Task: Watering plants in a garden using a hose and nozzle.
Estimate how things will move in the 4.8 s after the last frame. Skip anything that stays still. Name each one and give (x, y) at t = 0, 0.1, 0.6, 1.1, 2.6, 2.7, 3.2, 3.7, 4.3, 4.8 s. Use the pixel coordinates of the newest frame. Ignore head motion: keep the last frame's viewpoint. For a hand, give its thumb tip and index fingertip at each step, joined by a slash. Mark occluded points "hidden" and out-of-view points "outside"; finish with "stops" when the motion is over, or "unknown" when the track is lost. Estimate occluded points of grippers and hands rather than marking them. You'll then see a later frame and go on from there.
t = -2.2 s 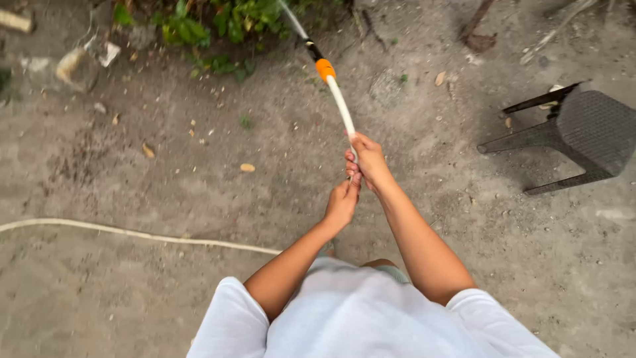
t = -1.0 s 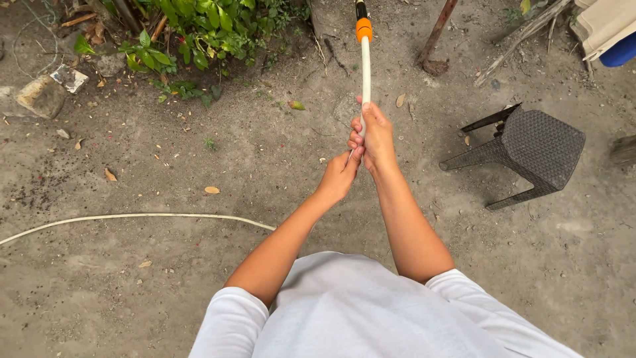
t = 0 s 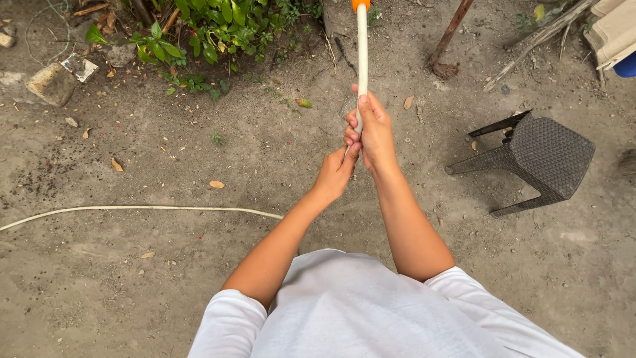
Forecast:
white garden hose with orange and black nozzle: (363, 86) (362, 92) (382, 98) (409, 89) (386, 99) (387, 96) (368, 113) (355, 109) (394, 114) (418, 120)
left hand: (356, 145)/(355, 164) (355, 150)/(354, 169) (367, 156)/(362, 175) (384, 145)/(382, 149) (363, 152)/(361, 168) (363, 151)/(360, 166) (351, 160)/(348, 180) (346, 161)/(344, 180) (374, 161)/(367, 181) (390, 166)/(380, 183)
right hand: (362, 97)/(351, 87) (363, 102)/(351, 95) (381, 109)/(370, 100) (408, 96)/(400, 76) (384, 109)/(376, 96) (384, 108)/(376, 94) (367, 122)/(357, 117) (354, 120)/(345, 114) (391, 123)/(383, 116) (415, 128)/(406, 122)

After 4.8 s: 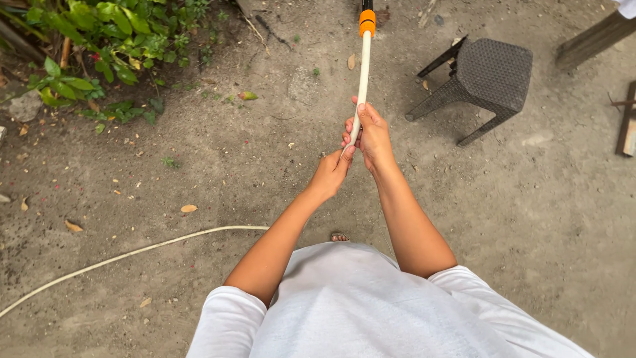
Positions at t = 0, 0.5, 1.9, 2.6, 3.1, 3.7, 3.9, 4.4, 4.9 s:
white garden hose with orange and black nozzle: (363, 93) (387, 98) (300, 59) (291, 49) (209, 52) (132, 82) (145, 114) (159, 179) (66, 178)
left hand: (350, 149)/(347, 167) (365, 148)/(360, 166) (289, 119)/(292, 135) (281, 111)/(284, 128) (205, 115)/(219, 134) (141, 146)/(168, 159) (152, 173)/(172, 189) (155, 231)/(171, 248) (78, 230)/(112, 239)
right hand: (362, 104)/(351, 99) (386, 107)/(376, 99) (297, 68)/(291, 51) (286, 62)/(281, 48) (193, 64)/(196, 43) (99, 98)/(115, 68) (114, 134)/(128, 107) (144, 195)/(153, 174) (25, 198)/(49, 161)

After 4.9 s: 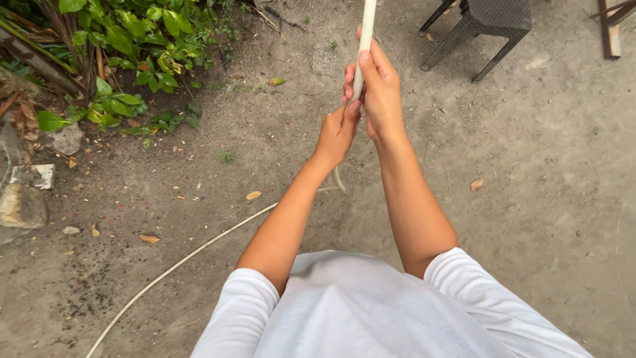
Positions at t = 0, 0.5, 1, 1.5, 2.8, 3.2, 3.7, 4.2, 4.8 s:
white garden hose with orange and black nozzle: (365, 46) (324, 53) (302, 89) (351, 101) (337, 116) (395, 108) (407, 108) (393, 105) (286, 120)
left hand: (354, 103)/(357, 122) (323, 112)/(330, 130) (316, 142)/(324, 159) (356, 155)/(362, 168) (354, 170)/(360, 183) (386, 162)/(387, 180) (391, 162)/(389, 177) (379, 159)/(380, 175) (314, 168)/(322, 180)
right hand: (363, 52)/(359, 31) (321, 62)/(316, 41) (302, 100)/(299, 85) (354, 110)/(347, 104) (341, 126)/(332, 122) (396, 118)/(385, 113) (409, 119)/(398, 108) (393, 115)/(383, 108) (290, 129)/(279, 128)

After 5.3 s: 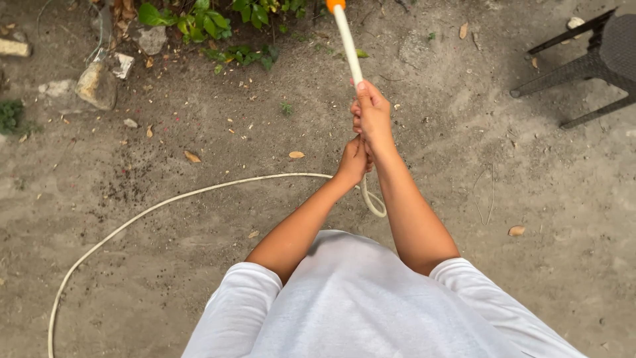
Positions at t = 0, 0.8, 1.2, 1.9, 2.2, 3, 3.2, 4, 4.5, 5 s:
white garden hose with orange and black nozzle: (357, 74) (487, 104) (505, 118) (446, 101) (418, 94) (492, 113) (493, 114) (416, 111) (378, 143) (336, 192)
left hand: (363, 135)/(368, 149) (448, 157)/(441, 173) (459, 166)/(449, 182) (425, 157)/(421, 173) (409, 153)/(405, 169) (451, 165)/(443, 180) (451, 166)/(444, 181) (408, 168)/(406, 183) (386, 194)/(390, 207) (353, 235)/(358, 248)
right hand: (361, 85)/(350, 81) (489, 112)/(476, 104) (506, 126)/(494, 117) (448, 109)/(437, 103) (422, 104)/(409, 99) (492, 123)/(482, 112) (492, 124)/(480, 114) (422, 123)/(410, 117) (385, 159)/(373, 155) (341, 214)/(332, 206)

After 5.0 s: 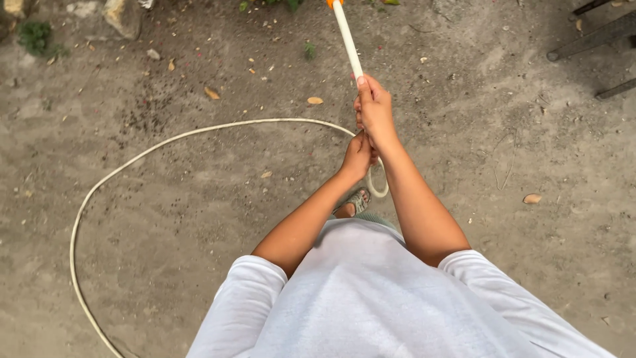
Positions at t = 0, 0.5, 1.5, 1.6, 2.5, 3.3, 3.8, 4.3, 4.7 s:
white garden hose with orange and black nozzle: (357, 69) (330, 135) (526, 301) (552, 343) outside outside outside outside outside
left hand: (368, 129)/(371, 143) (346, 188)/(349, 202) (482, 332)/(469, 343) outside outside outside outside outside outside
right hand: (362, 79)/(352, 77) (332, 153)/(324, 146) (522, 314)/(512, 303) (526, 353)/(540, 341) outside outside outside outside outside

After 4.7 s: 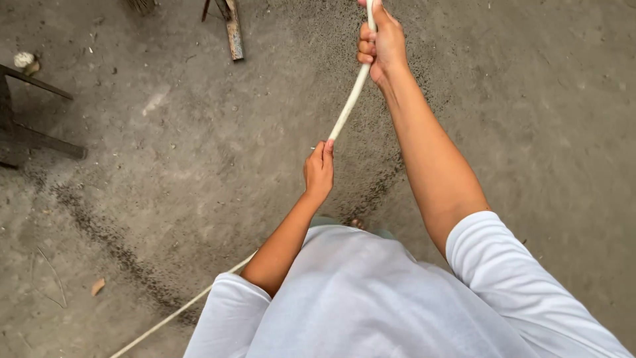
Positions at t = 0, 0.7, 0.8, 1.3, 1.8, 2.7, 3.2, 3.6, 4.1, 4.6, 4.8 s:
white garden hose with orange and black nozzle: (361, 80) outside outside outside outside outside outside outside outside outside outside
left hand: (328, 144)/(330, 158) outside outside outside outside outside outside outside outside stops
right hand: (377, 3)/(357, 4) outside outside outside outside outside outside outside outside outside outside

